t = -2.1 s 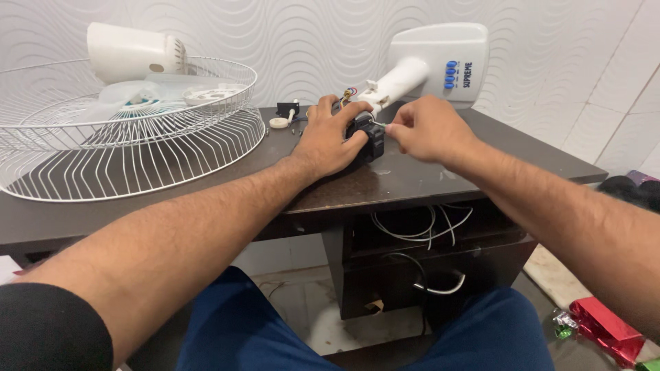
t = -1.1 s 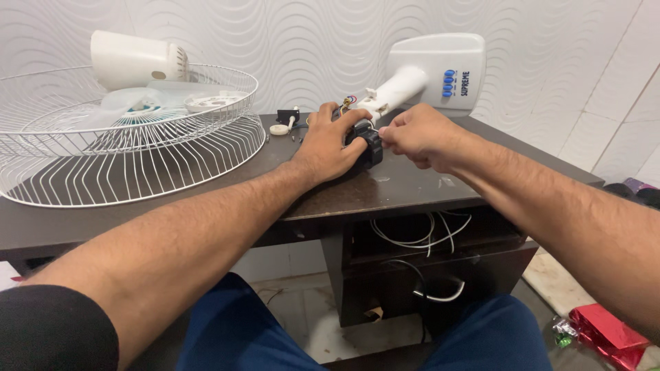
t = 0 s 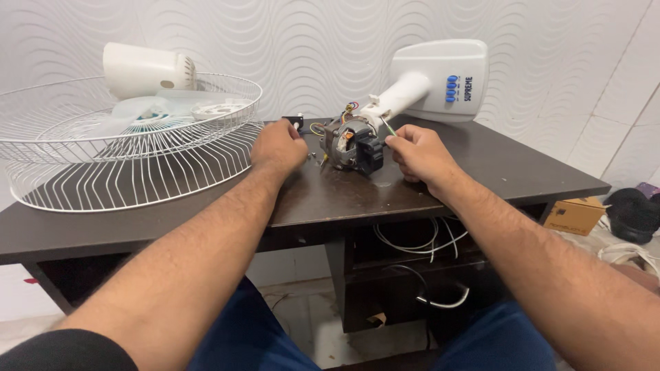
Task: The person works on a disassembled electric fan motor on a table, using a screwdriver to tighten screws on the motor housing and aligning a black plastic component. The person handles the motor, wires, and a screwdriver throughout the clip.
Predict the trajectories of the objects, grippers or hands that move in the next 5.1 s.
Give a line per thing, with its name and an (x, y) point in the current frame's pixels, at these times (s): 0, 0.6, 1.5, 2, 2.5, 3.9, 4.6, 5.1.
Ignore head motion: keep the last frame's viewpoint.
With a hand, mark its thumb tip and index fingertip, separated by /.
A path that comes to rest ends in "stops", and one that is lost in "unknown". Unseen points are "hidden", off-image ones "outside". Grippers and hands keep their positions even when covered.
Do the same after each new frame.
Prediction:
green-handled screwdriver: (391, 130) (397, 127) (396, 131) (427, 119) (422, 121) (370, 104) (373, 101) (377, 104)
fan motor with black gearbox: (353, 144) (353, 144) (353, 144) (363, 143) (349, 130) (330, 116) stops
white fan base and stand: (431, 82) (431, 82) (431, 82) (431, 82) (437, 84) (460, 87) stops
left hand: (296, 142)/(295, 138) (302, 155)/(301, 155) (376, 132)/(382, 101) (371, 162)/(361, 113) (357, 135)/(347, 108) (327, 110)/(321, 97) stops
right hand: (388, 138)/(390, 145) (395, 136)/(396, 143) (382, 136)/(384, 132) (412, 121)/(414, 122) (405, 128)/(405, 122) (352, 116)/(355, 119) (355, 114)/(362, 121) (360, 112)/(366, 124)

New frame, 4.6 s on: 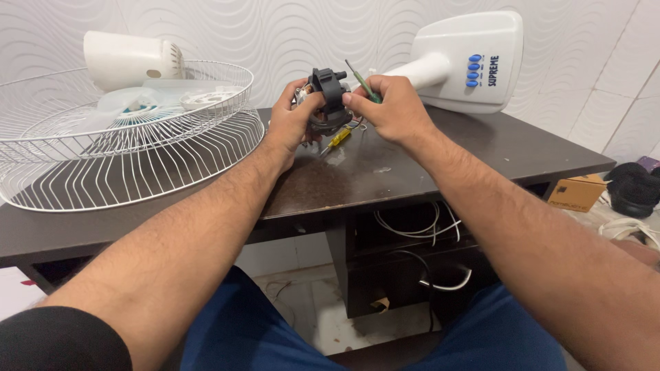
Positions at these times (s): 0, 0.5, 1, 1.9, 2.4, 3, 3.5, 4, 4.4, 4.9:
green-handled screwdriver: (364, 83) (368, 86) (366, 85) (365, 94) (360, 95) (387, 112) (380, 118) (380, 117) (372, 112) (369, 116)
right hand: (346, 97)/(354, 105) (351, 95)/(358, 107) (346, 96)/(354, 109) (348, 97)/(349, 100) (351, 100)/(353, 110) (384, 117)/(382, 108) (373, 117)/(373, 109) (366, 117)/(370, 112) (366, 111)/(380, 103) (366, 118)/(381, 108)

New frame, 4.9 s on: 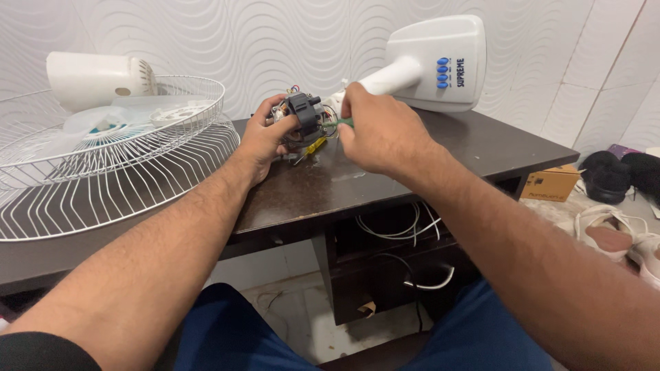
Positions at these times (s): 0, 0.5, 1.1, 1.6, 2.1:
green-handled screwdriver: (341, 123) (331, 121) (339, 133) stops
left hand: (298, 117)/(288, 97) (300, 119)/(290, 98) (305, 125)/(295, 100) stops
right hand: (338, 124)/(352, 114) (340, 116)/(358, 120) (340, 138)/(361, 130) (341, 136)/(363, 138) (341, 132)/(360, 141)

